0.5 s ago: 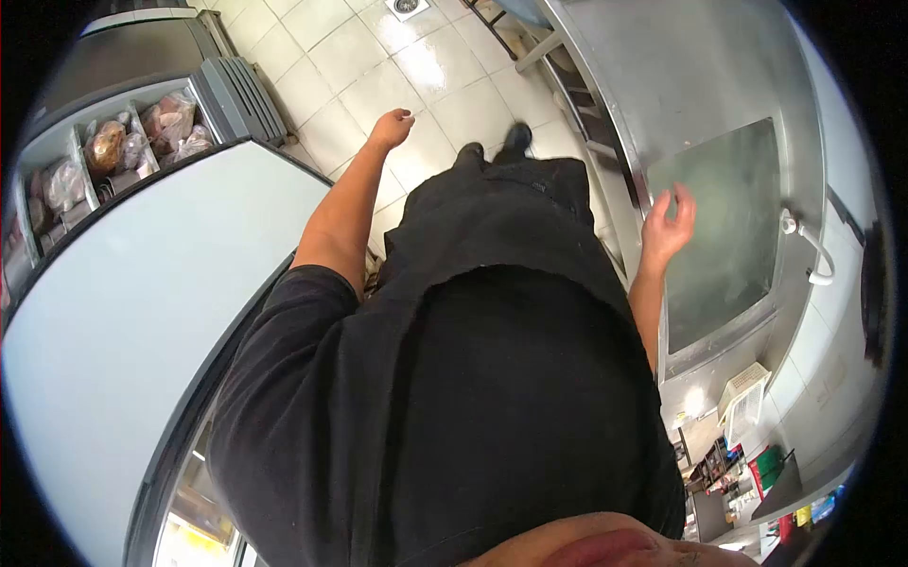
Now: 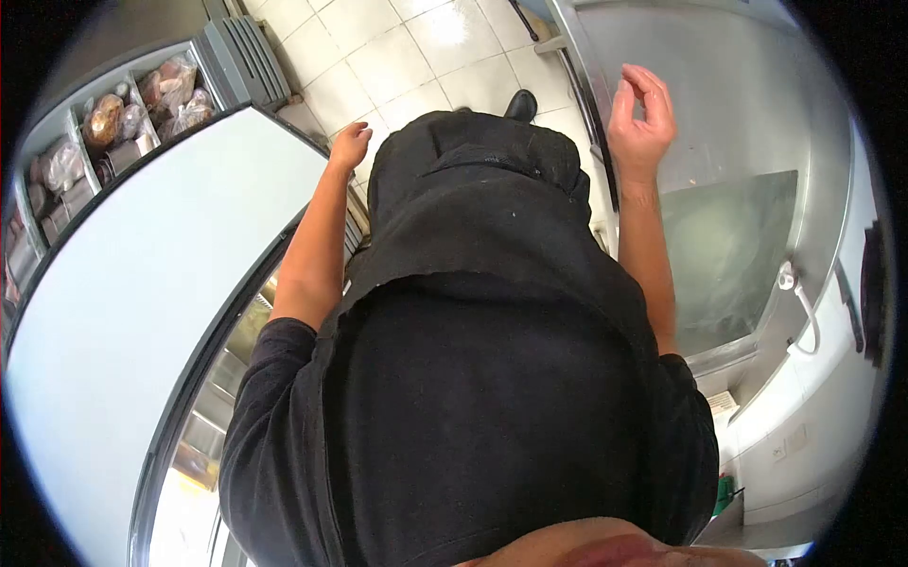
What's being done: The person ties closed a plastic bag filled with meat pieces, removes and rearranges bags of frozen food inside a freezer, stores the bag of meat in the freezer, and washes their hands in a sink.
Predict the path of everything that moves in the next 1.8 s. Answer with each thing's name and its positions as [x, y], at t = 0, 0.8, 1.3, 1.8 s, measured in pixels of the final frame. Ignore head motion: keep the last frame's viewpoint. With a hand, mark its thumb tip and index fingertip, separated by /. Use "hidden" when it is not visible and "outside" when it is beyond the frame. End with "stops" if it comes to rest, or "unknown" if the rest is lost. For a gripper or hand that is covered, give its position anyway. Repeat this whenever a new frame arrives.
beige rubber boot: hidden [588, 82] [587, 89] [527, 85]
left hand: [370, 130]/[366, 124] [376, 102]/[377, 100] [388, 117]/[386, 114] [393, 115]/[391, 113]
right hand: [626, 84]/[629, 72] [543, 134]/[555, 134] [553, 84]/[569, 94] [512, 103]/[515, 113]

